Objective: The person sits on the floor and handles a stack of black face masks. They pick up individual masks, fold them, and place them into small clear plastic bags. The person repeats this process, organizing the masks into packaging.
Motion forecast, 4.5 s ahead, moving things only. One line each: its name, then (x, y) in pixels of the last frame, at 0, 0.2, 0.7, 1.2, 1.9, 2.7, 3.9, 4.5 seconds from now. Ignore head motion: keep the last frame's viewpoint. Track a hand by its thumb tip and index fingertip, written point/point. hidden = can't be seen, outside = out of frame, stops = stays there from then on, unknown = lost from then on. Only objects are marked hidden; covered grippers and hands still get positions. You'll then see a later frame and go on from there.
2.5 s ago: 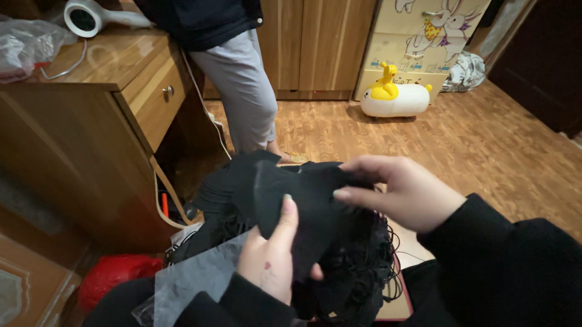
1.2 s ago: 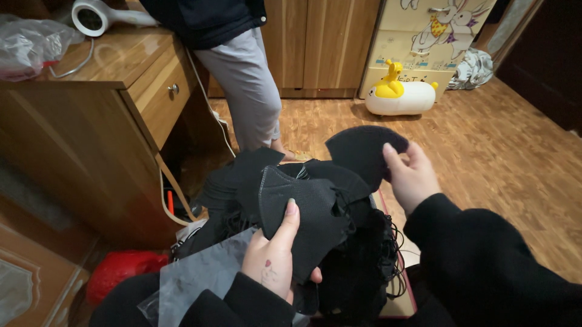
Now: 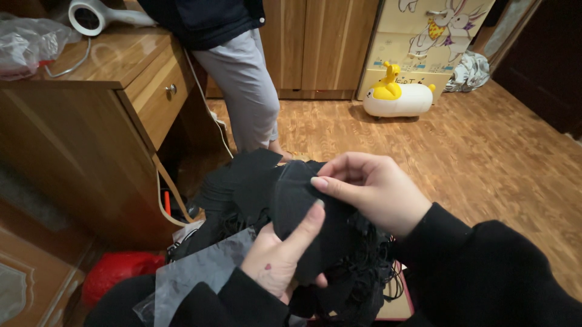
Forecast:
stack of black face masks: (311, 223) (314, 223) (314, 206) (336, 198) (347, 204) (346, 208) (343, 211) (342, 212)
left hand: (319, 203)/(330, 215) (326, 211)/(326, 228) (328, 213)/(327, 213) (346, 226)/(345, 216) (356, 226)/(351, 220) (356, 230)/(353, 225) (350, 234)/(344, 218) (347, 238)/(335, 206)
right hand: (316, 185)/(319, 182) (317, 184)/(322, 180) (308, 187)/(316, 154) (315, 207)/(326, 149) (338, 201)/(334, 153) (337, 206)/(333, 157) (334, 210)/(331, 162) (332, 211)/(331, 162)

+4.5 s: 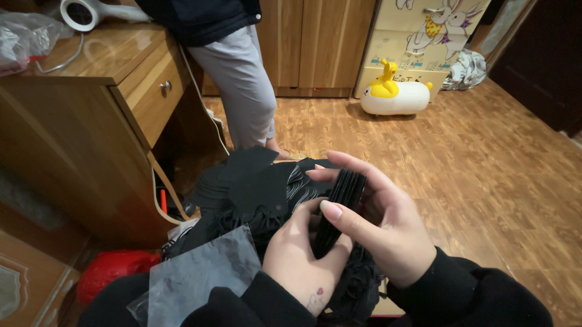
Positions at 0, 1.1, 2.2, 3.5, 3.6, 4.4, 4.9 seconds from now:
stack of black face masks: (339, 209) (340, 211) (304, 221) (292, 220) (292, 220) (287, 230) (301, 230)
single black face mask: hidden hidden (326, 175) (335, 179) (335, 177) (327, 185) (306, 215)
left hand: (344, 235)/(332, 204) (345, 238)/(335, 208) (295, 201)/(310, 226) (282, 201)/(295, 215) (282, 201)/(293, 212) (275, 190)/(314, 213) (302, 202)/(322, 219)
right hand: (329, 208)/(328, 159) (332, 211)/(331, 161) (335, 167)/(339, 165) (338, 198)/(354, 189) (335, 199)/(349, 190) (359, 147)/(349, 136) (316, 179)/(309, 168)

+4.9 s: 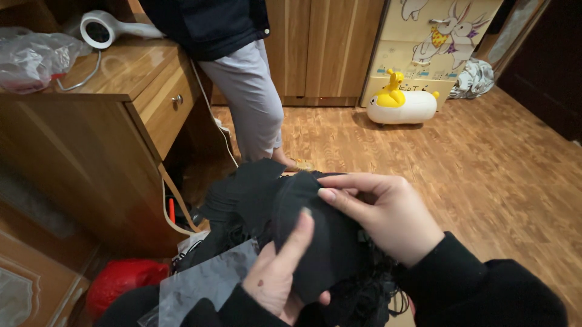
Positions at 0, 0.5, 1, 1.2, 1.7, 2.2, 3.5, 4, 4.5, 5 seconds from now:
stack of black face masks: (311, 247) (319, 224) (313, 235) (308, 221) (315, 227) (333, 222) (335, 247) (307, 202) (326, 192) (344, 160)
small clear plastic bag: (205, 283) (205, 283) (205, 283) (205, 283) (205, 283) (219, 297) (233, 173) (235, 186) (293, 168) (293, 144)
left hand: (313, 219)/(332, 235) (344, 238)/(340, 243) (314, 221)/(315, 231) (302, 209)/(301, 221) (305, 236)/(302, 257) (167, 290)/(165, 308) (213, 198)/(214, 204) (223, 245)/(222, 234) (227, 151)/(226, 136) (258, 136)/(275, 125)
right hand: (326, 196)/(319, 184) (298, 226)/(290, 188) (316, 223)/(313, 159) (342, 225)/(330, 179) (329, 210)/(327, 223) (354, 199)/(334, 202) (349, 213)/(315, 227) (335, 176)/(314, 181) (330, 186)/(326, 172) (355, 157)/(338, 143)

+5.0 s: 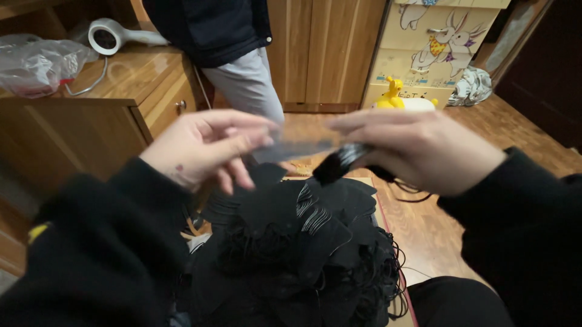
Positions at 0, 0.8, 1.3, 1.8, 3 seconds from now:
stack of black face masks: (346, 162) (358, 246) (331, 264) (341, 221) (340, 199)
small clear plastic bag: (300, 144) (315, 182) (318, 188) (313, 171) (326, 188)
left hand: (263, 139)/(279, 129) (297, 193)/(302, 199) (299, 211)/(308, 206) (320, 221)/(324, 196) (354, 222)/(368, 204)
right hand: (356, 160)/(339, 146) (379, 218)/(366, 218) (333, 237)/(312, 209) (352, 201)/(342, 200) (362, 203)/(351, 190)

